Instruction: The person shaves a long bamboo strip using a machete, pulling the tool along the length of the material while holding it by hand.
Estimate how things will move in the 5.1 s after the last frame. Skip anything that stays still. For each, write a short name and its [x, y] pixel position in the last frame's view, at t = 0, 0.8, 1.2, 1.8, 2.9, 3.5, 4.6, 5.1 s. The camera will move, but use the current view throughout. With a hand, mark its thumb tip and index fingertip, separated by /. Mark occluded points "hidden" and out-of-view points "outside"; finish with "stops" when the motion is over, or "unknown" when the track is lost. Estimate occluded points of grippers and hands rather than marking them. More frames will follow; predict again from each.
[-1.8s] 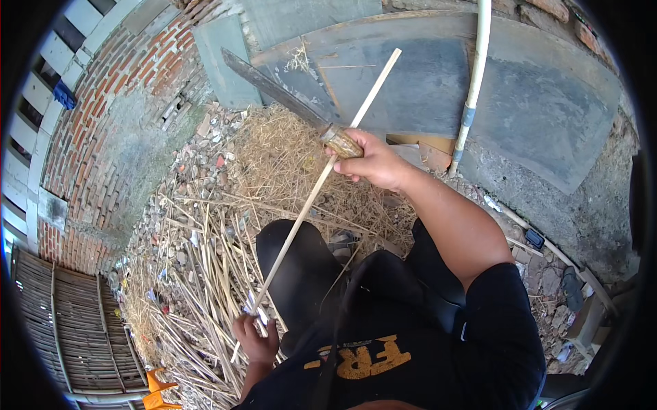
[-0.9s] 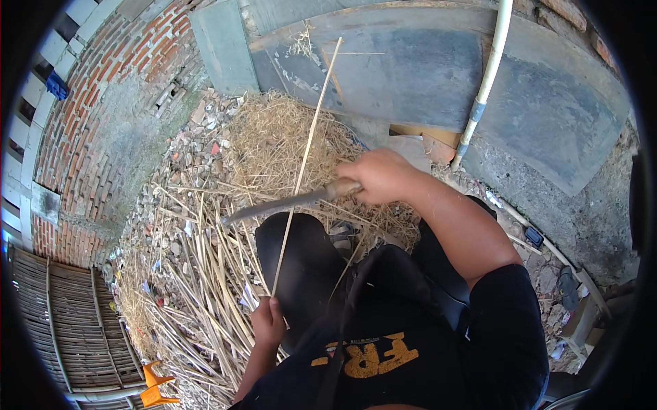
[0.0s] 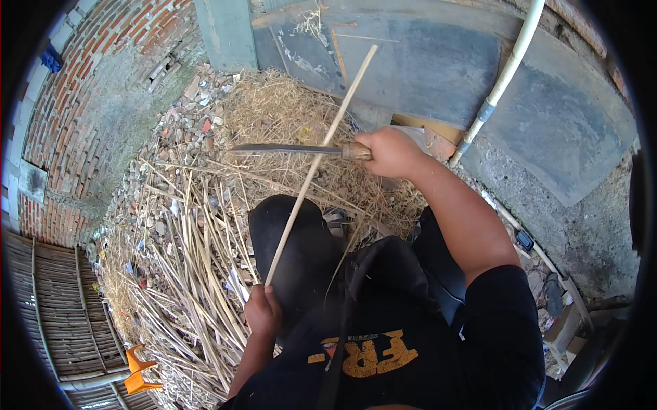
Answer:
machete with wooden handle: [306, 150] [310, 141] [311, 133] [292, 178] [309, 137] [327, 107] [317, 114] [306, 153]
long bamboo strip: [308, 182] [307, 183] [308, 182] [303, 171] [306, 175] [307, 179] [288, 167] [311, 180]
right hand: [369, 162]/[365, 154] [372, 155]/[366, 147] [374, 149]/[368, 141] [361, 170]/[356, 166] [374, 161]/[369, 157] [383, 133]/[377, 127] [363, 146]/[369, 134] [366, 164]/[365, 151]

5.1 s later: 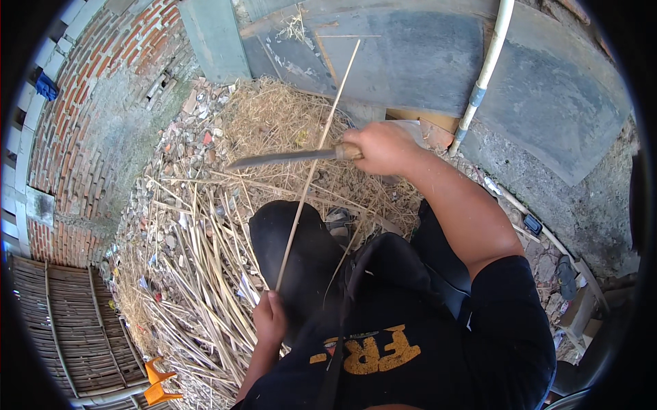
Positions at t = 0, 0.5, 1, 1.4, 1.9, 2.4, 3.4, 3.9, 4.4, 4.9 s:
machete with wooden handle: [299, 156] [292, 181] [293, 175] [302, 166] [316, 130] [310, 129] [291, 195] [298, 154] [301, 163] [309, 138]
right hand: [359, 160]/[357, 148] [357, 168]/[349, 163] [356, 174]/[347, 165] [361, 169]/[356, 162] [370, 143]/[364, 137] [369, 149]/[360, 134] [353, 175]/[346, 169] [355, 160]/[351, 154] [365, 163]/[362, 157] [364, 152]/[366, 138]

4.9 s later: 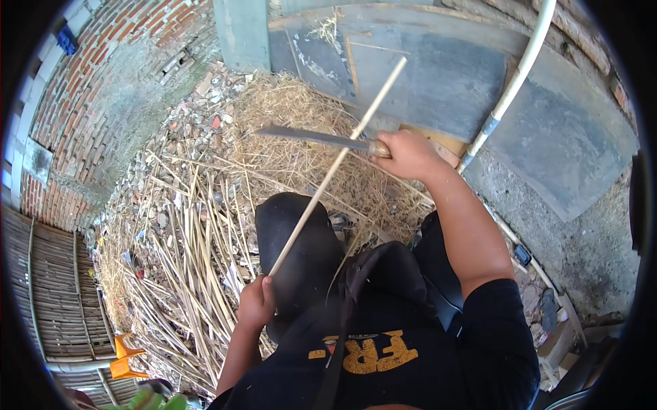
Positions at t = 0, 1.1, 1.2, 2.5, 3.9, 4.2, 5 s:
machete with wooden handle: [327, 138] [305, 176] [303, 184] [306, 169] [309, 163] [335, 124] [345, 123]
long bamboo strip: [325, 182] [319, 194] [320, 195] [316, 189] [318, 189] stops
right hand: [379, 160]/[382, 147] [368, 180]/[365, 173] [366, 183]/[363, 176] [366, 180]/[362, 170] [370, 174]/[363, 159] [381, 153]/[380, 147] [383, 155]/[380, 148]

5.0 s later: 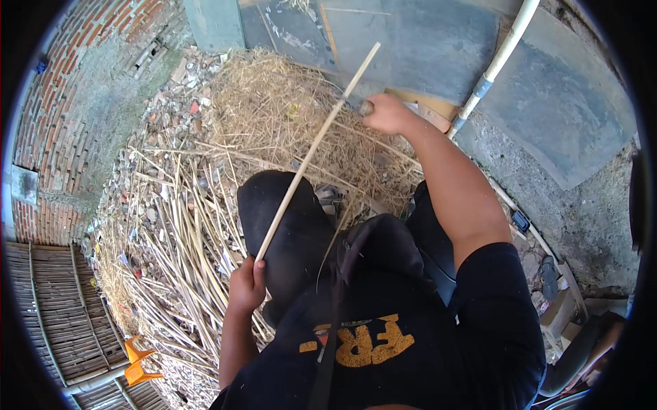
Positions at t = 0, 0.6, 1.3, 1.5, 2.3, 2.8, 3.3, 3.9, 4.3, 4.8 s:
machete with wooden handle: [323, 92] [316, 97] [288, 151] [303, 140] [303, 119] [313, 104] [292, 140] [294, 137] [292, 150] [288, 151]
right hand: [366, 123]/[364, 115] [364, 125]/[362, 118] [356, 144]/[352, 140] [367, 143]/[361, 139] [364, 140]/[360, 133] [368, 127]/[362, 119] [360, 140]/[358, 134] [364, 137]/[362, 130] [360, 139]/[357, 134] [361, 141]/[355, 138]

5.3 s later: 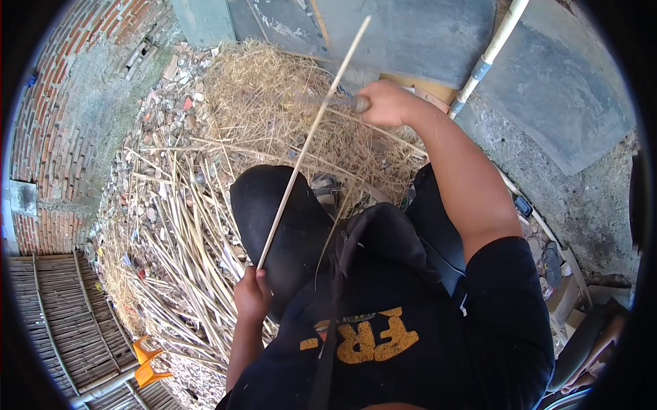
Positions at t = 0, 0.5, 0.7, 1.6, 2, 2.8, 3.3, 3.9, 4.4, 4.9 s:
machete with wooden handle: [313, 99] [320, 81] [296, 119] [298, 123] [298, 100] [296, 113] [293, 128] [295, 125] [378, 38] [283, 123]
long bamboo strip: [301, 160] [306, 159] [304, 161] [311, 162] [309, 156] [310, 153] [310, 148] [309, 145] [296, 134] [286, 146]
right hand: [368, 118]/[365, 113] [374, 106]/[370, 100] [368, 121]/[363, 113] [376, 117]/[371, 110] [378, 103]/[373, 96] [371, 112]/[364, 103] [370, 111]/[362, 105] [368, 104]/[360, 102] [387, 69]/[391, 62] [353, 130]/[347, 117]

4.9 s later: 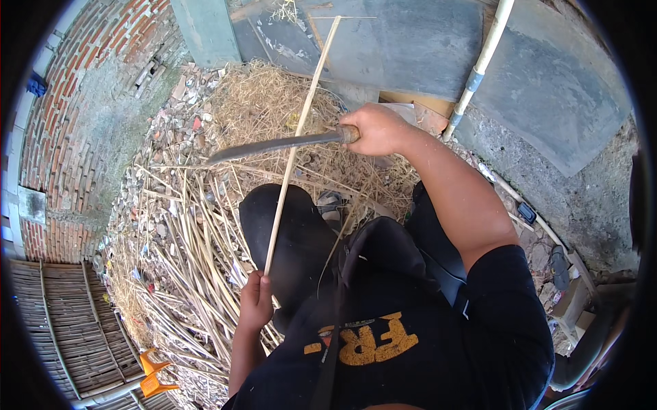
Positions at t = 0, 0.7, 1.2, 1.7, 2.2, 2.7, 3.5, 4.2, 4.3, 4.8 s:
machete with wooden handle: [287, 142] [294, 140] [277, 167] [288, 172] [301, 130] [295, 126] [308, 103] [286, 166] [308, 120] [314, 106]
long bamboo strip: [291, 164] [315, 175] [296, 174] [301, 176] stops
right hand: [353, 147]/[347, 135] [355, 151]/[343, 144] [346, 165]/[342, 159] [351, 157]/[348, 152] [357, 145]/[353, 141] [354, 141]/[349, 136] [360, 129]/[357, 121] [353, 151]/[349, 145] [359, 140]/[357, 135] [365, 128]/[354, 120]

